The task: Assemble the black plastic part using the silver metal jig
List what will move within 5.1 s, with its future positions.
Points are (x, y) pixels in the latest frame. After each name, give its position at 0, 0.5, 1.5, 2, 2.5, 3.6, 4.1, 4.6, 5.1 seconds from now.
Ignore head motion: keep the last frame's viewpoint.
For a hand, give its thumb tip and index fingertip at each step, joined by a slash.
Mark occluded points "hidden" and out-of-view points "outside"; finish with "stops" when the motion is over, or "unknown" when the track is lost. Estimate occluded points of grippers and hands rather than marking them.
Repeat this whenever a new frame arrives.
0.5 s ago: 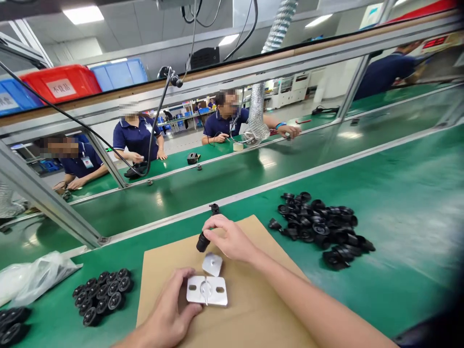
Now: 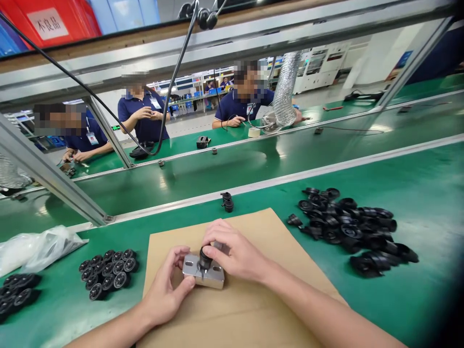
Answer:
small square silver press block: hidden hidden (222, 252) (227, 244) (230, 247) (205, 268) (204, 267) (203, 266) (216, 237)
black plastic housing with stem: (206, 256) (204, 261) (205, 269) (199, 261) (199, 261) hidden hidden hidden (202, 268)
left hand: (192, 274)/(188, 252) (192, 274)/(188, 252) (196, 285)/(192, 254) (194, 279)/(189, 254) (194, 280)/(190, 257) (200, 295)/(198, 257) (206, 303)/(196, 248) (203, 301)/(193, 249) (193, 285)/(194, 254)
right hand: (205, 248)/(206, 253) (203, 256)/(201, 256) (234, 264)/(208, 244) (232, 267)/(218, 239) (234, 270)/(218, 243) (218, 283)/(188, 262) unknown

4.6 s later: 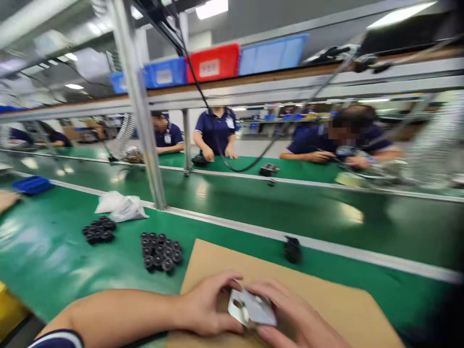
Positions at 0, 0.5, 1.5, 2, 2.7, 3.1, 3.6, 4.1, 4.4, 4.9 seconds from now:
silver slotted jig plate: (243, 309) (251, 314) (242, 307) (246, 312) (247, 310) (251, 315) (250, 316) (249, 314) (249, 314) (247, 310)
small square silver press block: (259, 307) (276, 284) (256, 303) (256, 307) (272, 317) (301, 303) (289, 295) (281, 295) (289, 300) (281, 294)
black plastic housing with stem: hidden (252, 308) hidden hidden hidden (290, 295) (289, 285) (287, 292) (276, 296) (282, 292)
round black plastic insert: hidden hidden hidden hidden (257, 311) (252, 309) (251, 310) (249, 307) (250, 307) (247, 302)
left hand: (247, 346)/(243, 279) (238, 319)/(245, 287) (237, 321)/(244, 285) (239, 316)/(241, 274) (239, 315)/(240, 272) (238, 320)/(242, 277) (240, 329)/(246, 286) (236, 318)/(245, 284) (234, 317)/(246, 284) (232, 309)/(244, 280)
right hand: (265, 331)/(247, 291) (282, 299)/(267, 272) (263, 329)/(248, 288) (256, 344)/(245, 284) outside/(249, 280) (290, 308)/(277, 281) (297, 301)/(288, 279) (289, 302)/(283, 283) (282, 309)/(268, 280) (287, 304)/(276, 282)

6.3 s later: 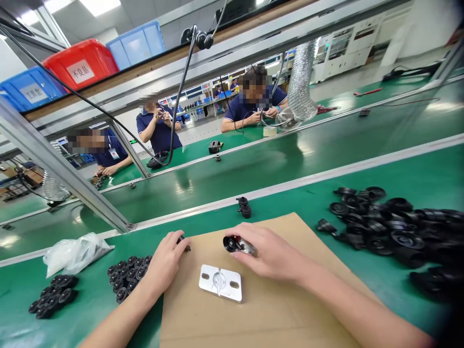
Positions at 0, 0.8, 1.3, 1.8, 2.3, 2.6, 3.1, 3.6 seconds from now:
small square silver press block: (247, 247) (247, 250) (247, 249) (245, 251) (242, 255) (241, 255) (245, 247) (245, 247)
black plastic housing with stem: (231, 244) (230, 246) (229, 247) (227, 249) (225, 253) (223, 253) (210, 268) (210, 269)
round black plastic insert: (184, 245) (188, 241) (175, 238) (165, 233) stops
left hand: (172, 251)/(190, 242) (190, 244)/(189, 233) (173, 242)/(177, 234) (174, 251)/(181, 242) (189, 260)/(196, 264) (190, 257)/(195, 267) (201, 266)/(206, 272) (202, 265)/(208, 270)
right hand: (236, 251)/(226, 241) (235, 254)/(224, 242) (236, 254)/(224, 243) (233, 257)/(222, 247) (230, 264)/(219, 246) (227, 264)/(217, 249) (210, 277)/(203, 265) (209, 280)/(202, 266)

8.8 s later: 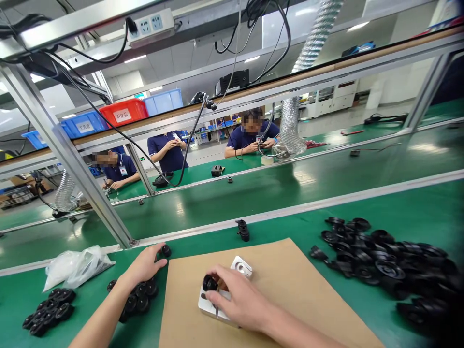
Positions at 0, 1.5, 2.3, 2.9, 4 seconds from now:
round black plastic insert: (165, 252) (200, 283) (199, 282) (198, 286) (201, 292)
left hand: (165, 261)/(166, 247) (203, 292)/(201, 278) (204, 292)/(204, 273) (204, 293)/(204, 275) (208, 298)/(208, 281)
right hand: (211, 296)/(208, 285) (214, 292)/(209, 276) (210, 291)/(203, 275) (211, 287)/(203, 279) (210, 301)/(211, 289)

